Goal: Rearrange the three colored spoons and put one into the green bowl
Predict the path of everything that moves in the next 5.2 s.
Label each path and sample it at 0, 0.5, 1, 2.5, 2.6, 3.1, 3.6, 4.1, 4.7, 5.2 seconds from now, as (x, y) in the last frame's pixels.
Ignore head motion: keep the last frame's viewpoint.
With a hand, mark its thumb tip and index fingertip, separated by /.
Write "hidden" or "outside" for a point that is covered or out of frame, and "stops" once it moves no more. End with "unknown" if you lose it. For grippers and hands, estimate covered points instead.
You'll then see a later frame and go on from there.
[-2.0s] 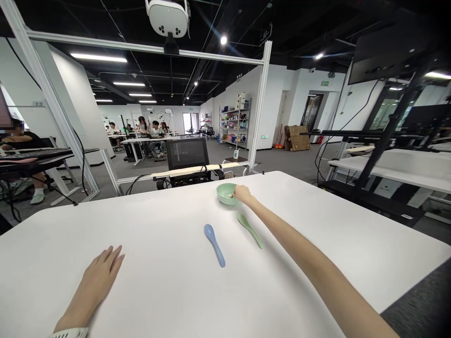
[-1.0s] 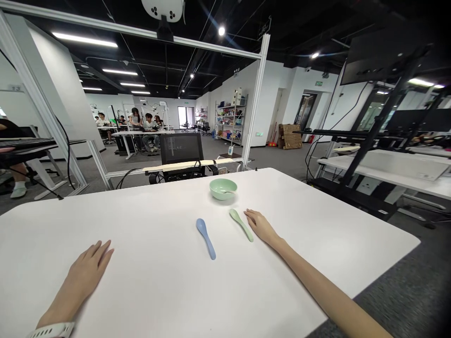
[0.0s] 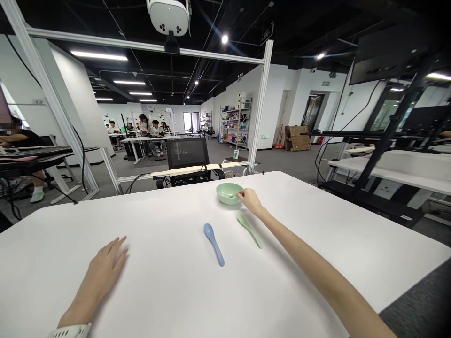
beige spoon: (234, 195) (208, 205) (196, 240) (212, 245) stops
blue spoon: (214, 243) (214, 243) (214, 241) (282, 218) (282, 218) (282, 219) (283, 218) (283, 218) stops
left hand: (124, 250)/(125, 239) (204, 210)/(210, 221) (207, 229)/(196, 248) (210, 240)/(213, 253) (210, 239)/(212, 252) (210, 238)/(212, 250) (210, 238)/(210, 249) (210, 237)/(210, 249) (125, 245)/(127, 241) (107, 257)/(107, 247)
right hand: (237, 193)/(237, 198) (218, 208)/(215, 211) (215, 245)/(209, 232) (281, 218)/(280, 218) (281, 218)/(280, 219) (280, 217)/(281, 218) (284, 219)/(281, 216) (283, 218)/(282, 215) (256, 214)/(249, 208) (255, 216)/(248, 212)

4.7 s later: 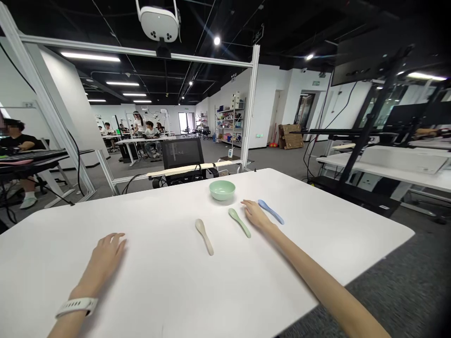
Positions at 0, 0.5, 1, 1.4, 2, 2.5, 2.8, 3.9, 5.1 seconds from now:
beige spoon: (204, 237) (204, 237) (204, 237) (204, 237) (217, 204) (224, 191) (225, 192) (226, 193) (211, 207)
left hand: (124, 240)/(125, 237) (107, 253)/(107, 245) (106, 253)/(109, 247) (107, 254)/(109, 246) (108, 254)/(109, 246) (108, 253)/(108, 246) (108, 253)/(108, 246) (112, 250)/(114, 241) (199, 223)/(204, 218)
right hand: (247, 209)/(240, 203) (246, 210)/(240, 207) (245, 211)/(239, 208) (235, 208)/(230, 206) (218, 210)/(214, 205) (227, 190)/(226, 192) (229, 186)/(228, 190) (245, 199)/(241, 198) (212, 208)/(210, 205)

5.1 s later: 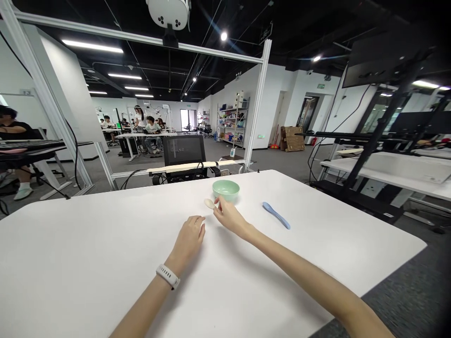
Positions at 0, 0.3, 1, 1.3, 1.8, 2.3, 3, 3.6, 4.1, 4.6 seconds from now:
beige spoon: (215, 207) (213, 208) (198, 230) (199, 230) (200, 234) (201, 238) stops
blue spoon: (276, 214) (276, 214) (276, 214) (276, 214) (276, 214) (265, 218) (252, 223) stops
green spoon: (244, 225) (244, 225) (244, 225) (244, 225) (244, 225) (266, 203) (251, 212) (274, 213) stops
left hand: (202, 224)/(207, 219) (204, 225)/(209, 220) (197, 233)/(203, 231) (195, 232)/(201, 231) (214, 222)/(218, 222) (239, 218)/(243, 219) (259, 239)/(253, 224) stops
right hand: (216, 209)/(213, 205) (214, 210)/(212, 206) (202, 236)/(196, 233) (199, 235)/(196, 233) (249, 208)/(251, 213) (264, 208)/(265, 211) (248, 212)/(251, 222) (273, 215)/(274, 216) (278, 213)/(279, 215) (275, 213)/(278, 214)

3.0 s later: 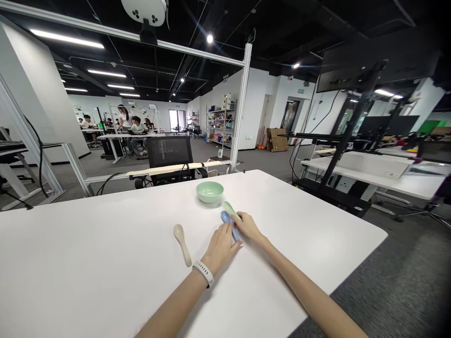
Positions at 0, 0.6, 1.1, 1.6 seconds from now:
green spoon: (233, 214) (257, 213) stops
right hand: (231, 214)/(235, 223) (256, 215)/(258, 216) (261, 213)/(261, 214) (258, 213)/(261, 214)

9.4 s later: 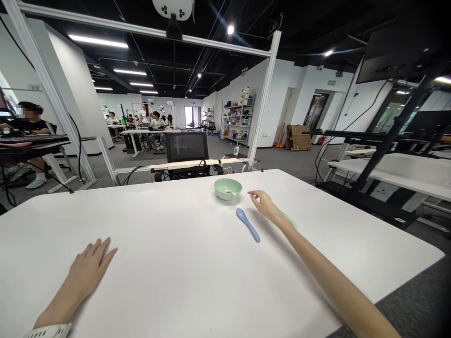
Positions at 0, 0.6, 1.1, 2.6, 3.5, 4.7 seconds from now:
beige spoon: (233, 193) (227, 190) (253, 203) (245, 221) stops
blue spoon: (248, 224) (248, 224) (245, 220) (209, 233) stops
left hand: (112, 251)/(106, 240) (224, 229)/(224, 218) (261, 237)/(254, 220) (218, 248)/(216, 227) (197, 238)/(198, 217) (114, 246)/(114, 237)
right hand: (252, 195)/(245, 194) (226, 188)/(226, 188) (254, 206)/(253, 203) (245, 223)/(245, 219) (247, 218)/(246, 216) (253, 213)/(246, 210)

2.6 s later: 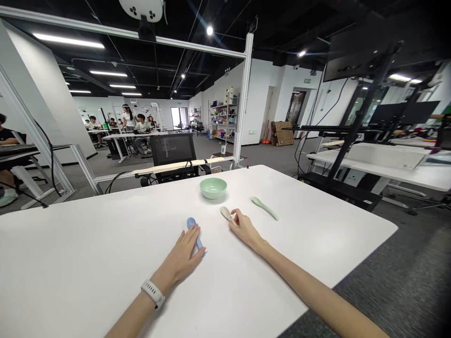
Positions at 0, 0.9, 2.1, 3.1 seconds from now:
beige spoon: (230, 219) (231, 221) (233, 221) (224, 187)
left hand: (205, 248)/(202, 228) (184, 240)/(184, 220) (96, 260)/(96, 251) (97, 261)/(96, 251)
right hand: (231, 221)/(230, 216) (232, 216)/(232, 213) (238, 210)/(233, 208) (226, 189)/(224, 191)

